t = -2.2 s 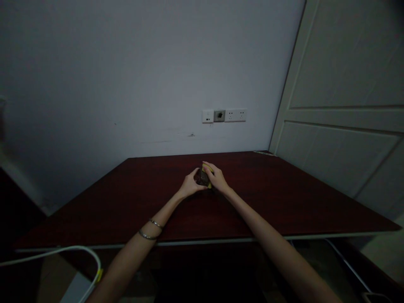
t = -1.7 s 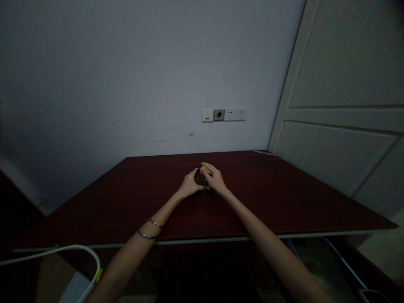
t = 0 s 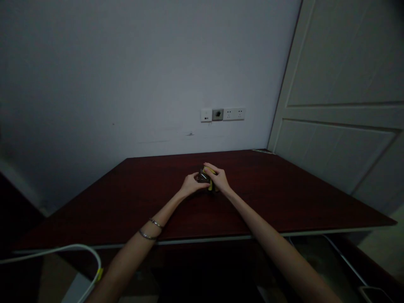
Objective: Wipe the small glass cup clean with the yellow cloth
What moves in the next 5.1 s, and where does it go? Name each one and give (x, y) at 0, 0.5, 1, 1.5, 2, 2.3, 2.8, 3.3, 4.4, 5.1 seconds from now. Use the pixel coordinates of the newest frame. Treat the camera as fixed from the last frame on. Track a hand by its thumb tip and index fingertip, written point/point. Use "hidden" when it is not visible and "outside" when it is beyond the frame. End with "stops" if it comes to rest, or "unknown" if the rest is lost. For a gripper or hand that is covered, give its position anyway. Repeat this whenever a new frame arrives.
left hand: (208, 185)/(205, 177) (209, 188)/(205, 176) (207, 183)/(205, 177) (206, 180)/(204, 175) (207, 184)/(205, 176) (203, 177)/(204, 177) (200, 175)/(203, 180) (204, 182)/(201, 167) (207, 185)/(203, 169) (207, 186)/(202, 168)
right hand: (205, 169)/(203, 164) (207, 168)/(204, 166) (203, 174)/(200, 167) (203, 176)/(200, 169) (210, 166)/(206, 165) (205, 181)/(205, 162) (200, 185)/(205, 163) (203, 173)/(203, 168) (203, 178)/(203, 164) (206, 172)/(204, 162)

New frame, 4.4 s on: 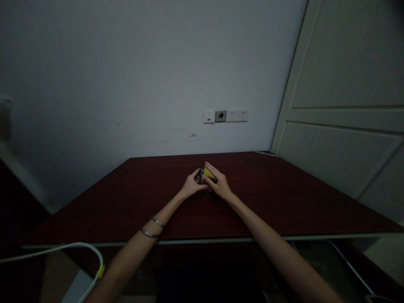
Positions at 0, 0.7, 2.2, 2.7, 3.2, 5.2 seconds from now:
right hand: (205, 179)/(205, 165) (208, 173)/(206, 163) (206, 171)/(203, 166) (205, 174)/(201, 167) (202, 180)/(197, 174) unknown

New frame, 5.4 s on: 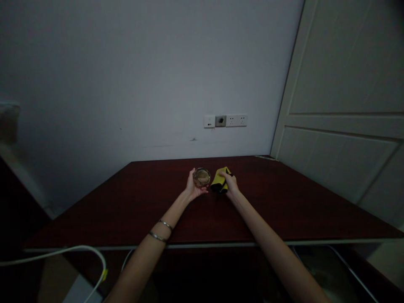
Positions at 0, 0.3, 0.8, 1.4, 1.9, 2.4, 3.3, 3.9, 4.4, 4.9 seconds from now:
small glass cup: (201, 178) (201, 179) (204, 183) (202, 182) (201, 181) (200, 181) (206, 178) (205, 185) (204, 182) (203, 182)
yellow cloth: hidden (217, 173) (208, 173) (209, 176) (209, 181) (205, 187) (204, 183) (208, 178) (216, 182) (216, 186)

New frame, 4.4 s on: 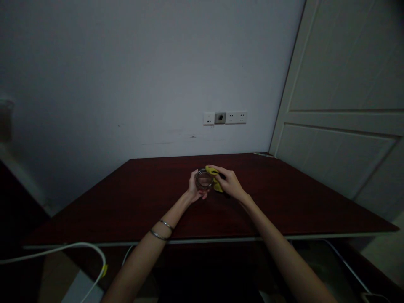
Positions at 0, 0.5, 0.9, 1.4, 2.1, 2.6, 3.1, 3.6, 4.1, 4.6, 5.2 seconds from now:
small glass cup: (203, 179) (202, 178) (200, 178) (200, 177) (207, 176) (206, 188) (206, 184) (204, 183) (206, 182) (201, 178) (204, 176)
yellow cloth: (215, 178) (216, 183) (216, 185) (208, 186) (201, 184) (202, 181) (213, 181) (218, 181) (217, 177) (216, 180) (199, 189)
left hand: (196, 170)/(211, 182) (196, 170)/(210, 180) (194, 170)/(208, 179) (194, 170)/(204, 178) (202, 172)/(211, 179) (200, 172)/(211, 179) (200, 172)/(212, 186) (199, 172)/(213, 185) (199, 171)/(213, 185) (194, 170)/(209, 179) (196, 170)/(206, 175)
right hand: (215, 175)/(208, 166) (217, 180)/(212, 169) (218, 184)/(212, 173) (215, 193)/(205, 181) (211, 192)/(197, 179) (212, 189)/(199, 175) (215, 179)/(207, 171) (217, 174)/(214, 169) (220, 173)/(215, 165) (219, 179)/(211, 169) (208, 195)/(195, 184)

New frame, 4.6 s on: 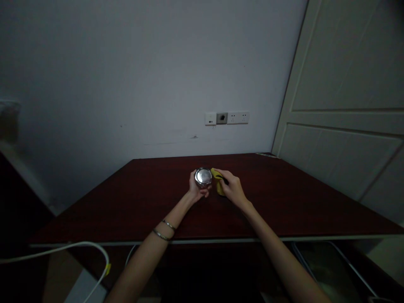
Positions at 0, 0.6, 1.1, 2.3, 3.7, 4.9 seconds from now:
yellow cloth: (218, 181) (201, 189) (206, 170) (207, 183) (203, 179) (208, 178)
left hand: (196, 170)/(211, 180) (198, 171)/(208, 175) (198, 171)/(210, 182) (197, 172)/(205, 177) (192, 170)/(202, 176) (196, 173)/(207, 175)
right hand: (221, 180)/(214, 170) (211, 195)/(198, 184) (213, 175)/(204, 164) (203, 191)/(193, 180) (211, 187)/(200, 175) (206, 186)/(194, 174)

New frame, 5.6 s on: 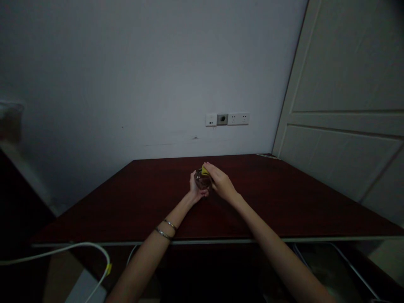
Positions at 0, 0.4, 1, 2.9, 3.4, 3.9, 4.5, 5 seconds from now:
yellow cloth: (205, 171) (207, 183) (208, 180) (214, 177) (215, 175) (213, 178) (209, 181) (205, 175)
right hand: (212, 180)/(202, 167) (207, 192)/(192, 181) (208, 188)/(196, 176) (206, 181)/(202, 170) (208, 180)/(203, 170) (207, 186)/(201, 175) (202, 188)/(194, 179) (207, 178)/(205, 169)

